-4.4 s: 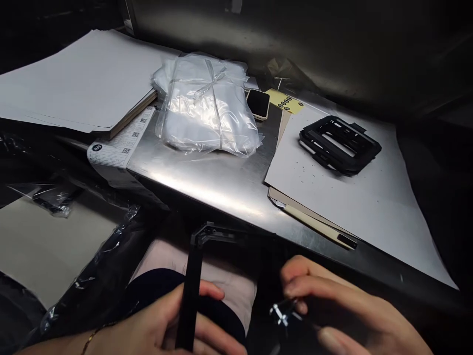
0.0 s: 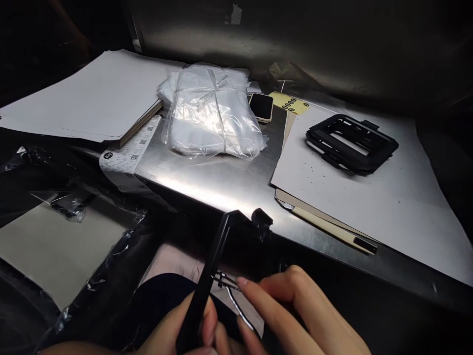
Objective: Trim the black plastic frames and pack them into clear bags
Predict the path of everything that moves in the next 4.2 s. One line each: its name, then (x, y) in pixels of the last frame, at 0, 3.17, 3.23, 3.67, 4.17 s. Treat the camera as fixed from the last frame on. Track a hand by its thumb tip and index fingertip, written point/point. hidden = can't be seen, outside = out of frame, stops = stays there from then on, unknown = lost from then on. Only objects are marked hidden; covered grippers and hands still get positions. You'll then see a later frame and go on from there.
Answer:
metal nail clipper: hidden hidden hidden (244, 277) (245, 323)
left hand: (216, 345)/(223, 354) (215, 332)/(217, 349) (212, 331)/(211, 347) (220, 339)/(206, 343) (213, 331)/(212, 352)

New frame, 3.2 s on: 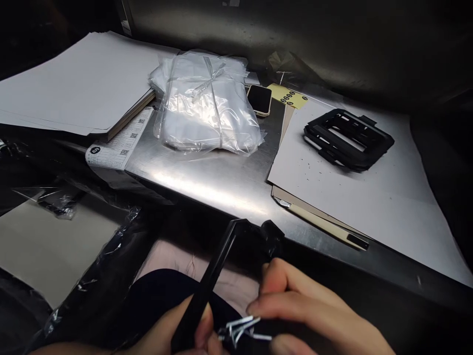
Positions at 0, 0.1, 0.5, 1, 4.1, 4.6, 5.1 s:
metal nail clipper: hidden hidden (240, 282) (241, 335) hidden (246, 287) (234, 272)
left hand: (209, 342)/outside (205, 341)/(204, 354) (214, 353)/(198, 352) (206, 341)/outside (214, 351)/(222, 351) (203, 326)/(197, 334) (209, 340)/(199, 337)

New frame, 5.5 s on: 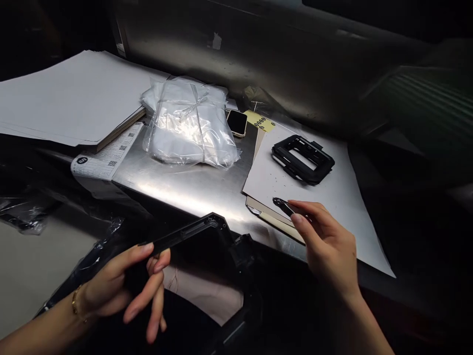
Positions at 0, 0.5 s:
large black plastic frame: (194, 286) (204, 300)
metal nail clipper: (285, 208) (297, 212)
left hand: (158, 244)/(160, 279) (170, 240)/(162, 284)
right hand: (294, 212)/(288, 204) (260, 245)/(237, 239)

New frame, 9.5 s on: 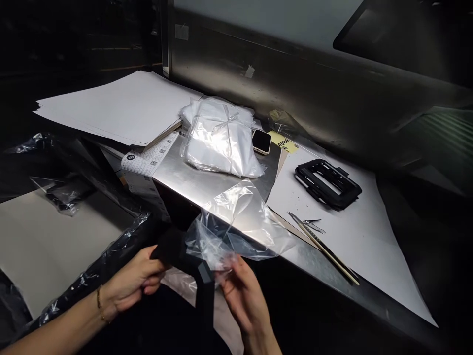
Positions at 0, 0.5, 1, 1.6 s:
large black plastic frame: (177, 286) (187, 306) (170, 334) (177, 325)
clear plastic bag: (236, 225) (220, 252) (211, 280) (195, 287)
left hand: (176, 264)/(162, 263) (182, 265)/(184, 242) (186, 277)/(188, 273) (176, 279)/(163, 302)
right hand: (225, 258)/(220, 267) (239, 250)/(232, 257) (220, 325)/(218, 333) (197, 316)/(187, 315)

